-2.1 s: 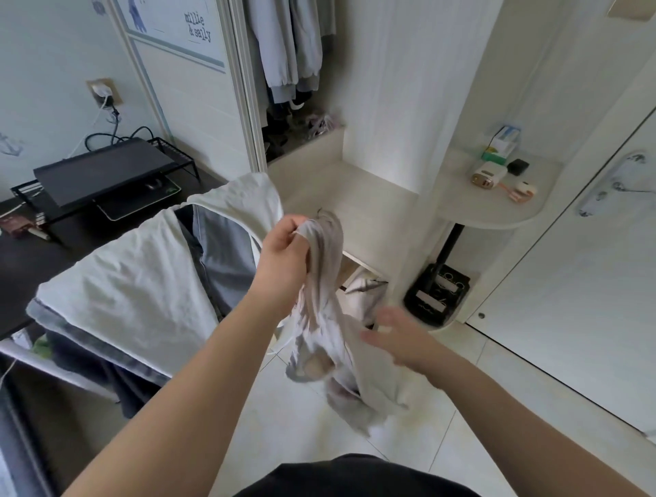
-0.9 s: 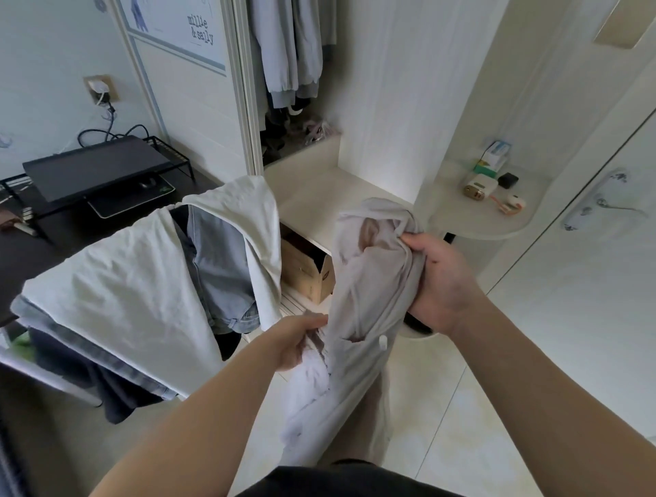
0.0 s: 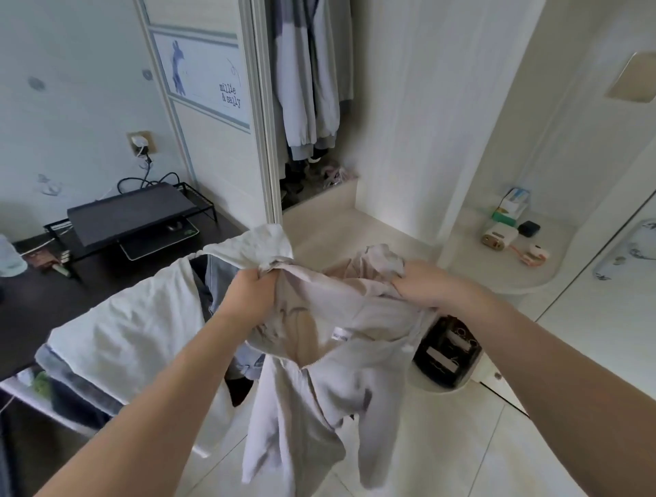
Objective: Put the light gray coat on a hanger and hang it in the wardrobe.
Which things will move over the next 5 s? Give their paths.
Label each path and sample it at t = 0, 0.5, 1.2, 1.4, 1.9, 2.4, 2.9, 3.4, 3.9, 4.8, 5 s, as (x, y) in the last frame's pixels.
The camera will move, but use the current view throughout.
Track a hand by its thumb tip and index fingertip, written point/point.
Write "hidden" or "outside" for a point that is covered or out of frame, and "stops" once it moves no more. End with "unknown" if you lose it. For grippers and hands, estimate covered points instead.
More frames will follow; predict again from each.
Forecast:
light gray zip-up coat: (333, 354) (281, 210) (342, 59) (366, 14) outside outside outside outside (392, 30) (407, 312) (390, 365)
left hand: (271, 268)/(271, 287) (293, 81)/(295, 109) outside outside outside outside outside outside outside (464, 122)/(462, 148) (471, 176)/(457, 201)
right hand: (373, 275)/(385, 283) (306, 198)/(329, 186) outside outside outside outside outside outside outside outside (610, 479)/(549, 472)

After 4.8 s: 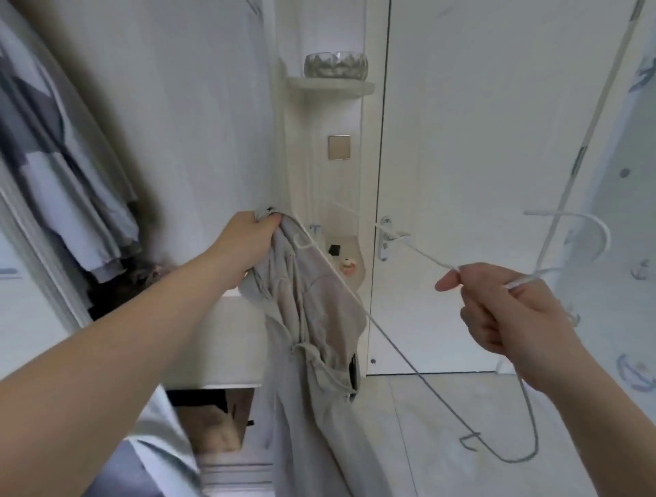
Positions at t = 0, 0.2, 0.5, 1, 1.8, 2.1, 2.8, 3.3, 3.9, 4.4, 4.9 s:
light gray zip-up coat: (313, 354) (324, 399) (342, 450) outside outside outside outside outside outside outside outside
white wire hanger: (451, 318) (440, 396) (434, 444) (413, 448) (384, 402) (361, 410) (310, 443) (290, 450) (337, 468) (361, 474) (363, 464)
left hand: (280, 214)/(287, 229) (303, 244)/(301, 262) (344, 291)/(335, 317) (407, 370)/(393, 389) (371, 391)/(355, 410) (351, 405)/(348, 440) (296, 449)/(278, 489) (267, 459)/(255, 491) (328, 487)/outside (311, 461)/(326, 474) (285, 439)/(296, 448)
right hand: (471, 268)/(443, 286) (445, 358)/(429, 377) (425, 407)/(414, 429) (407, 402)/(394, 428) (439, 378)/(421, 379) (446, 453)/(434, 442) outside outside (348, 483)/(355, 488) (377, 473)/(358, 473) (363, 455)/(373, 481)

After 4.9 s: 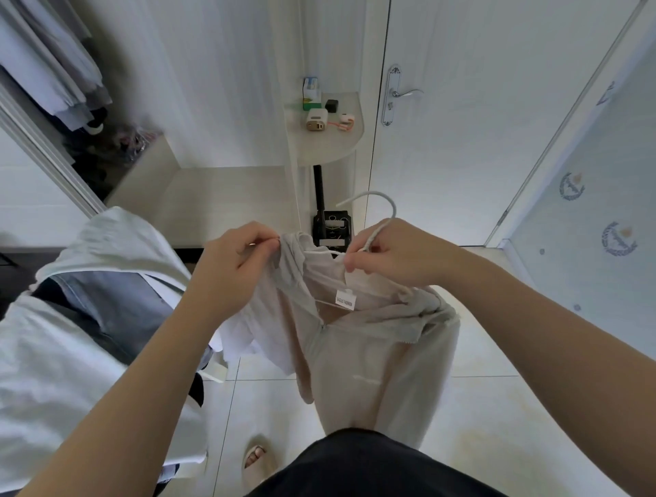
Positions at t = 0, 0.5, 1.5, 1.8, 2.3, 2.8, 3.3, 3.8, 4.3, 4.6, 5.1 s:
light gray zip-up coat: (343, 338) (320, 332) (299, 313) (321, 300) (321, 325) (314, 331) (312, 292) (278, 231) (197, 114) (134, 34) outside
white wire hanger: (343, 261) (318, 229) (284, 214) (294, 204) (312, 219) (312, 213) (274, 140) (232, 62) outside outside outside
left hand: (271, 241)/(281, 248) (259, 230)/(264, 228) (227, 220)/(235, 212) (244, 212)/(255, 209) (243, 215)/(260, 216) (264, 200)/(276, 207) (219, 139)/(226, 147) (196, 63)/(207, 62) outside outside outside
right hand: (344, 255)/(352, 275) (363, 246)/(354, 222) (409, 208)/(387, 210) (339, 171)/(322, 118) (334, 226)/(336, 242) (341, 221)/(341, 240) (383, 194)/(376, 211) (297, 130)/(297, 141) outside outside outside

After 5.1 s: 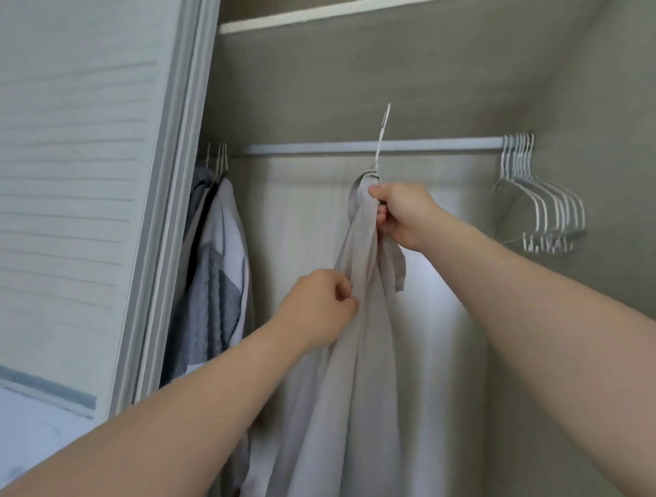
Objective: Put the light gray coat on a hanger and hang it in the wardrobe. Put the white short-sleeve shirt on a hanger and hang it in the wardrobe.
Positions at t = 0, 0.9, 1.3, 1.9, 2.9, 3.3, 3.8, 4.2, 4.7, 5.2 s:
light gray zip-up coat: (348, 354) (340, 283) (320, 307) (251, 292) (242, 291) (237, 333) hidden hidden hidden hidden
white wire hanger: (375, 174) (362, 182) (358, 179) (260, 180) (240, 172) (233, 139) hidden hidden hidden hidden
left hand: (353, 298)/(347, 304) (323, 240)/(320, 245) (311, 266)/(293, 263) (219, 258)/(220, 260) (222, 263)/(208, 250) outside unknown
right hand: (368, 194)/(374, 192) (360, 190)/(363, 197) (339, 201)/(340, 212) (262, 201)/(260, 215) (235, 178)/(237, 158) outside/(35, 43) unknown

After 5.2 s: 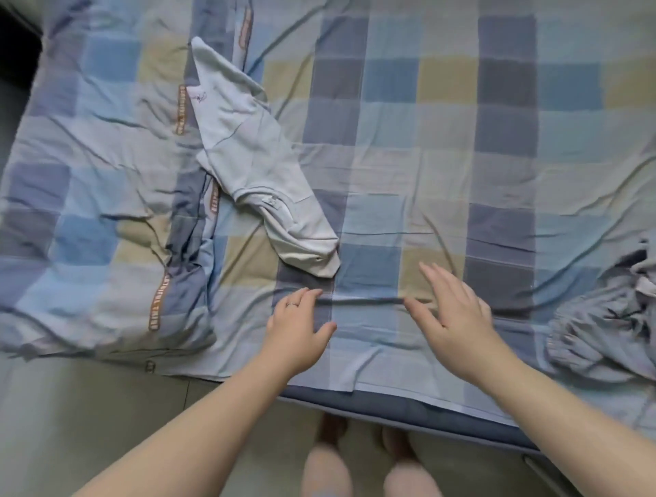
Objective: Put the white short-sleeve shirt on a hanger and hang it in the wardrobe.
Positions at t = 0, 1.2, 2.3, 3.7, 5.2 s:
white short-sleeve shirt: (261, 164) (211, 173) hidden (570, 414) (363, 324)
left hand: (333, 319)/(318, 288) (260, 227)/(264, 227) (539, 194)/(522, 254) (467, 329)/(446, 303) unknown
right hand: (409, 296)/(418, 260) (312, 223)/(307, 227) unknown

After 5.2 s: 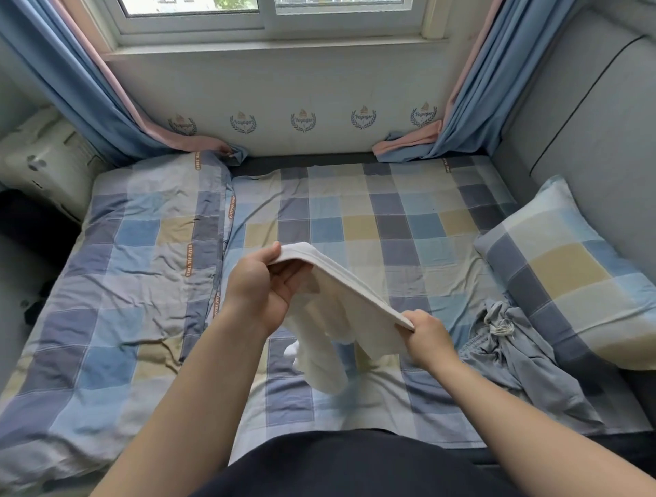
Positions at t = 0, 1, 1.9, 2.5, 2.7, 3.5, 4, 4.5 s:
white short-sleeve shirt: (333, 313) (362, 330) (373, 321) (347, 297) (342, 308) (385, 342) (346, 325) (374, 346)
left hand: (281, 246)/(293, 246) (338, 278)/(345, 275) (383, 310)/(355, 297) (314, 259)/(329, 257) (311, 262)/(327, 261) (355, 297)/(361, 283) (315, 265)/(324, 259) (358, 322)/(351, 266)
right hand: (401, 325)/(395, 333) (370, 308)/(370, 284) (377, 250)/(373, 258) (376, 318)/(375, 287) (346, 373)/(344, 306) (346, 267)/(355, 273) (387, 326)/(385, 332) (362, 292)/(383, 303)

